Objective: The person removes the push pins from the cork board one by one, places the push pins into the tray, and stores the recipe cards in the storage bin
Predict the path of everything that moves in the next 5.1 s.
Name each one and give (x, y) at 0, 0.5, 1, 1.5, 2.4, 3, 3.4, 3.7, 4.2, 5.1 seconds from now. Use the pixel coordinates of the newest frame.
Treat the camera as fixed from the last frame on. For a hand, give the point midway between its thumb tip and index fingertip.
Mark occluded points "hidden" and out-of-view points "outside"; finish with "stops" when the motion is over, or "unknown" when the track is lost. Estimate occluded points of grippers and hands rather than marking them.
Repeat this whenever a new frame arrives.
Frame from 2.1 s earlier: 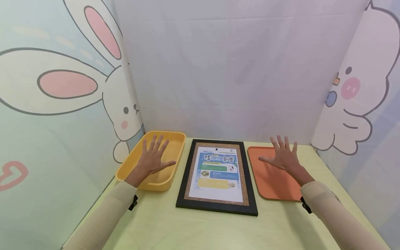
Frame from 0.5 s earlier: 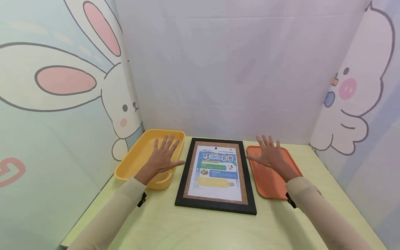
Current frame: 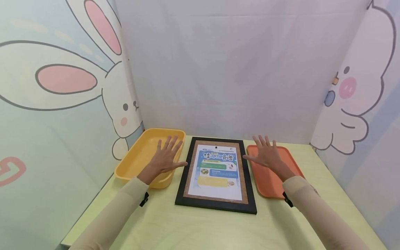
left hand: (183, 154) (186, 155) (188, 157) (191, 158) (196, 160) (198, 162) (200, 163) (202, 164) unknown

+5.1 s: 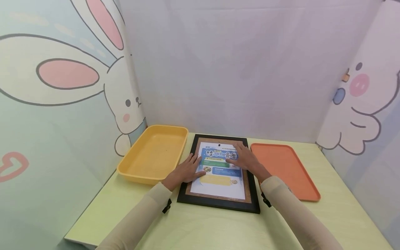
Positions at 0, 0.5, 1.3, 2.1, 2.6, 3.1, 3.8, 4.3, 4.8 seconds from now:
right hand: (230, 153) (230, 153) (227, 153) (225, 151) (223, 150) (222, 148) stops

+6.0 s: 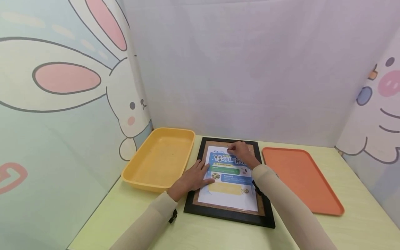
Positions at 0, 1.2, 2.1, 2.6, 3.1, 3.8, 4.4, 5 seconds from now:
black push pin: (228, 149) (234, 147) (246, 149) (255, 148) (261, 150) (265, 152) stops
right hand: (229, 152) (235, 150) (248, 150) (258, 150) (264, 151) (270, 155) stops

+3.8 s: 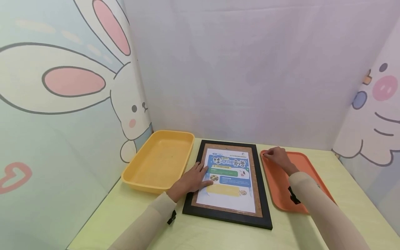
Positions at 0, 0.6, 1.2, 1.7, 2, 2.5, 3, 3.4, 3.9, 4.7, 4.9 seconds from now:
right hand: (268, 157) (268, 159) (268, 159) (269, 158) (267, 157) (262, 156) (256, 156) (254, 155) (250, 156) (245, 156) (245, 156)

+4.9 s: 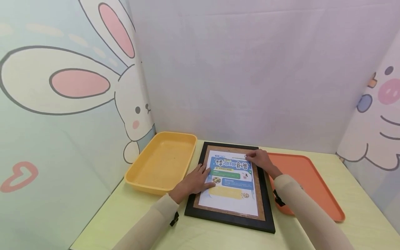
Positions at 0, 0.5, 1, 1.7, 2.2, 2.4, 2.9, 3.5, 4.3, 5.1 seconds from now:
white push pin: (246, 156) (246, 155) (246, 156) (246, 156) (246, 157) (246, 157) (250, 156) (257, 157) (263, 159) (268, 162)
right hand: (247, 158) (247, 158) (248, 158) (248, 159) (248, 159) (248, 159) (252, 158) (260, 159) (268, 162) (272, 166)

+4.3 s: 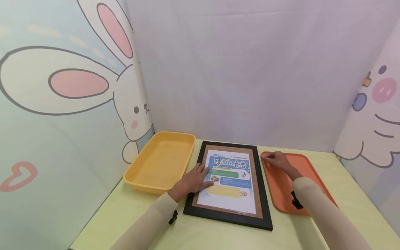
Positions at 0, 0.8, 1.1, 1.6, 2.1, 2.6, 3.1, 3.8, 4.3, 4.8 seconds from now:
right hand: (267, 161) (270, 164) (270, 164) (270, 164) (268, 162) (266, 165) (262, 167) (256, 170) (252, 170) (251, 171)

